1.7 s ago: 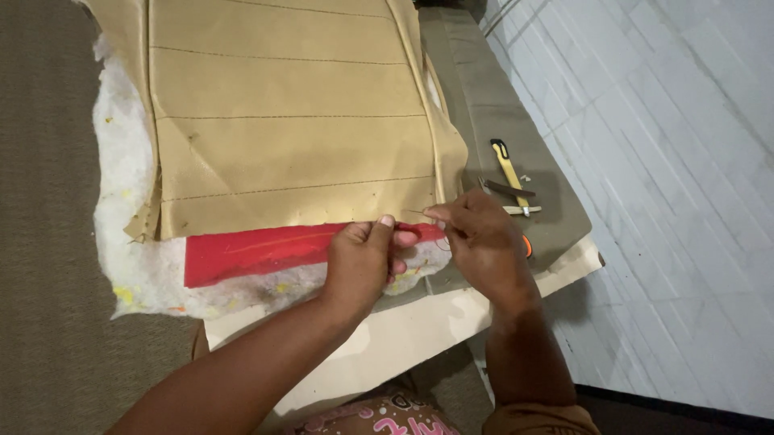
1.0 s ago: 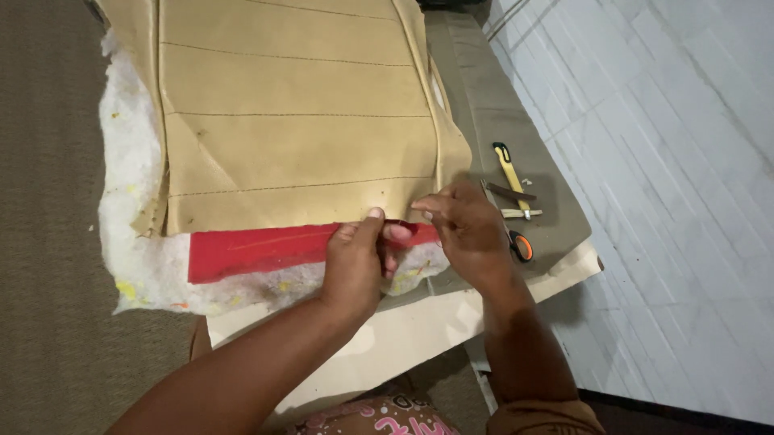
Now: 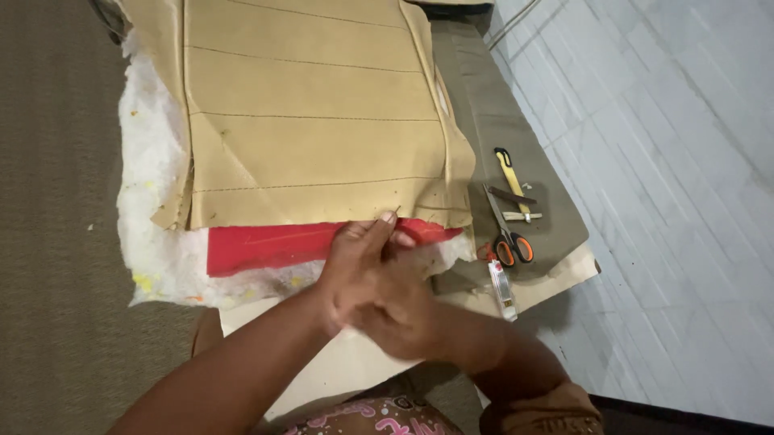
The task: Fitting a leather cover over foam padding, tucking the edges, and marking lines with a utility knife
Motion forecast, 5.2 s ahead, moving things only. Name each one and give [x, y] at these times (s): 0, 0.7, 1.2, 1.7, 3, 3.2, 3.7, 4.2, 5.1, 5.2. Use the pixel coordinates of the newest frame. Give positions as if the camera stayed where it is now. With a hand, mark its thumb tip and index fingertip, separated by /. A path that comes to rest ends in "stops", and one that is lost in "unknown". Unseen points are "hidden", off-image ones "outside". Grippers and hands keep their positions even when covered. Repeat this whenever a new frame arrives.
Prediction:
sewing needle with thread: hidden hidden [402, 201] [408, 323] [399, 202] [394, 201] [385, 202] [359, 196] [370, 205] [370, 201]
left hand: [374, 216]/[375, 222] [367, 203]/[399, 223] [376, 198]/[396, 206] [359, 202]/[385, 211] [360, 208]/[384, 224] [357, 207]/[381, 225] [358, 206]/[385, 228] [365, 208]/[380, 225] [345, 203]/[378, 217] [348, 207]/[372, 216]
right hand: [338, 318]/[330, 309] [385, 261]/[389, 260] [392, 213]/[406, 208] [396, 331]/[410, 332] [414, 201]/[401, 198] [413, 198]/[401, 199] [402, 196]/[393, 197] [374, 205]/[373, 195] [367, 223]/[384, 205] [362, 213]/[376, 207]

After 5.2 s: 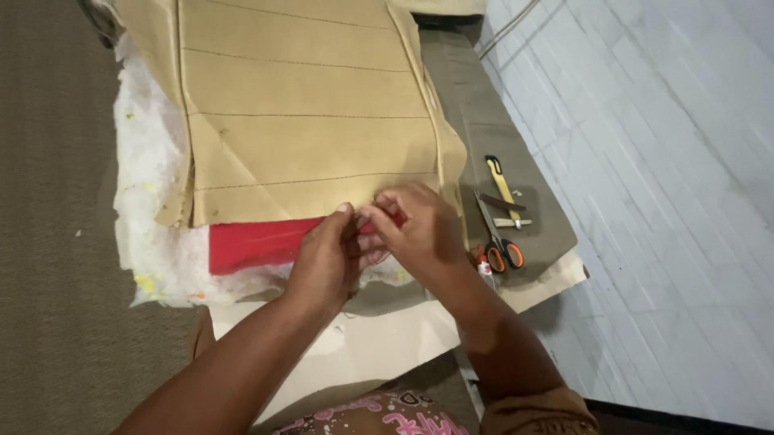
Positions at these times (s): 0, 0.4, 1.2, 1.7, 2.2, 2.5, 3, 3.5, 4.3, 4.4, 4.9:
sewing needle with thread: [373, 201] [366, 355] [380, 201] [381, 202] [371, 202] [375, 200] [367, 199] [355, 200] [335, 201] [321, 206] [335, 205]
left hand: [350, 206]/[373, 216] [345, 206]/[367, 212] [368, 214]/[372, 217] [366, 213]/[372, 214] [367, 213]/[372, 216] [335, 206]/[356, 223] [334, 205]/[362, 223] [334, 202]/[355, 221] [348, 207]/[357, 225] [348, 210]/[357, 225] [346, 209]/[349, 213]
right hand: [364, 212]/[378, 207] [370, 362]/[374, 354] [413, 201]/[399, 206] [418, 201]/[398, 207] [395, 195]/[382, 204] [394, 193]/[380, 199] [386, 196]/[374, 200] [372, 200]/[369, 193] [369, 201]/[366, 204] [360, 199]/[355, 196] [350, 395]/[340, 404]

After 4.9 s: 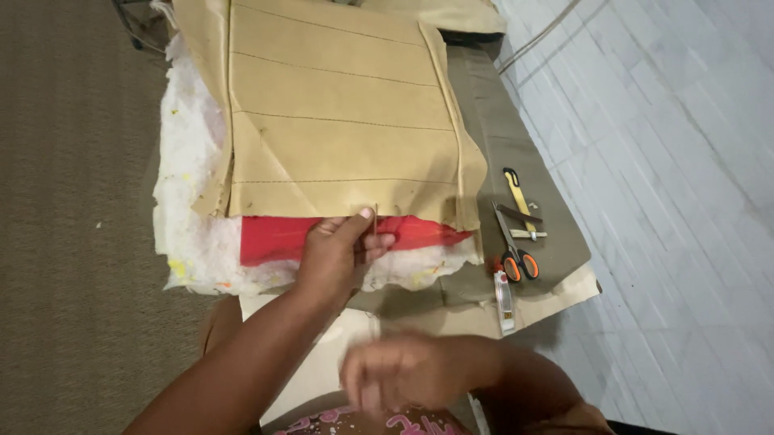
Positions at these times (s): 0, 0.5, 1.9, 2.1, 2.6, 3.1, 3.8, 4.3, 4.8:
sewing needle with thread: [361, 206] [373, 206] [380, 207] [384, 207] [378, 204] [348, 204] [325, 208] [338, 204] [351, 200]
left hand: [370, 211]/[373, 215] [364, 211]/[371, 221] [369, 217]/[375, 222] [341, 210]/[356, 218] [341, 210]/[353, 215] [341, 209]/[351, 214] [341, 217]/[356, 220] [356, 212]/[358, 217] [352, 215]/[356, 216]
right hand: [374, 385]/[362, 396] [370, 220]/[376, 216] [408, 208]/[391, 211] [402, 204]/[388, 206] [402, 201]/[388, 206] [382, 207]/[372, 205] [334, 205]/[342, 201] [374, 393]/[371, 395] [355, 207]/[367, 214]

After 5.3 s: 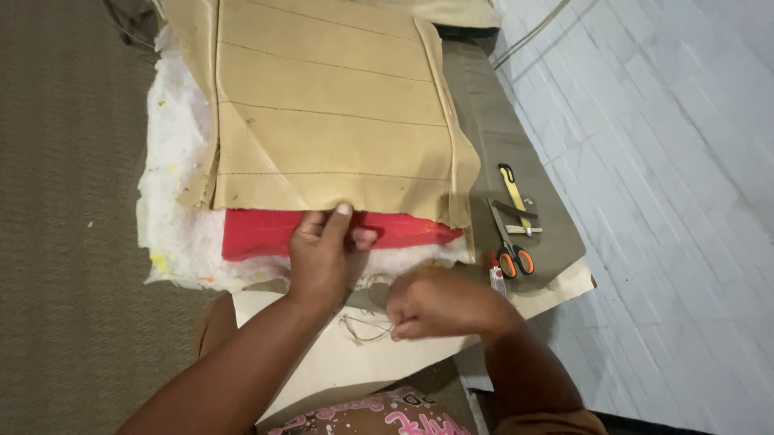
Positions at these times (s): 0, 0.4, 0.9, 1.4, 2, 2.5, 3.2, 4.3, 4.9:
sewing needle with thread: [387, 331] [435, 201] [434, 211] [433, 210] [423, 206] [420, 209] [412, 209] hidden hidden
left hand: [349, 207]/[352, 210] [417, 214]/[414, 218] [403, 213]/[407, 225] [401, 216]/[402, 231] [397, 204]/[403, 228] [394, 205]/[402, 230] [397, 205]/[403, 230] [387, 210]/[396, 216] [389, 205]/[392, 222]
right hand: [394, 326]/[404, 317] [444, 210]/[434, 199] [450, 218]/[441, 214] [447, 214]/[433, 210] [438, 205]/[430, 204] [433, 207]/[427, 204] [423, 206]/[420, 199] [366, 339]/[359, 345] [391, 267]/[397, 265]

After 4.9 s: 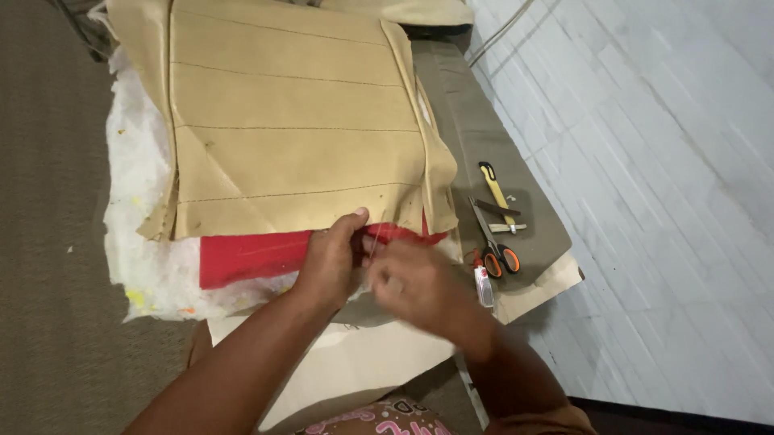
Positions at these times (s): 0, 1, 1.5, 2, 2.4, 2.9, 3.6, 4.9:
sewing needle with thread: hidden [410, 209] [397, 217] [389, 215] [385, 211] [374, 209] hidden hidden
left hand: [366, 216]/[371, 233] [379, 226]/[380, 243] [375, 228]/[380, 249] [364, 224]/[368, 242] [354, 219]/[360, 237] [356, 216]/[363, 241] [352, 226]/[355, 241] [354, 221]/[359, 235]
right hand: [370, 282]/[376, 280] [432, 227]/[413, 211] [425, 225]/[410, 224] [405, 208]/[397, 213] [398, 205]/[391, 210] [385, 212]/[381, 208] [334, 243]/[330, 241] [373, 261]/[379, 253]

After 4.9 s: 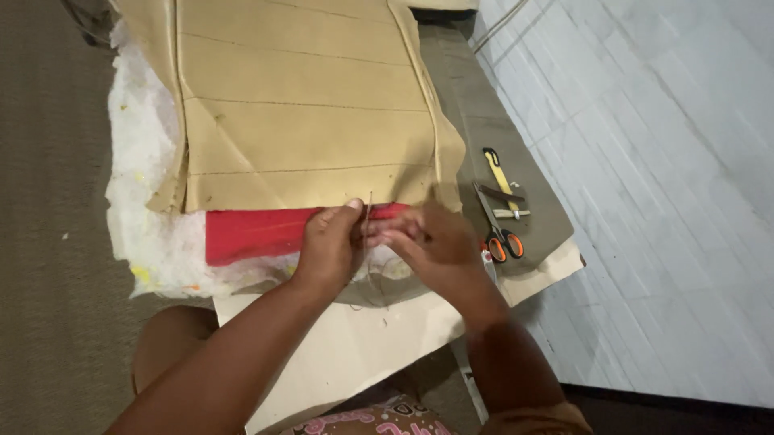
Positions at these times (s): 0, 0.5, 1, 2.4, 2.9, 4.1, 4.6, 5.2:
sewing needle with thread: hidden hidden [381, 195] [350, 193] [320, 191] [351, 195] hidden hidden
left hand: [361, 203]/[366, 217] [370, 202]/[372, 214] [366, 205]/[373, 211] [349, 204]/[356, 204] [339, 207]/[348, 206] [289, 205]/[345, 205] [353, 207]/[356, 211] [339, 205]/[346, 203]
right hand: [382, 241]/[388, 233] [395, 244]/[391, 223] [412, 196]/[395, 195] [391, 190]/[377, 189] [338, 194]/[343, 188] [352, 202]/[356, 196] [387, 331]/[396, 326] [386, 227]/[395, 225]

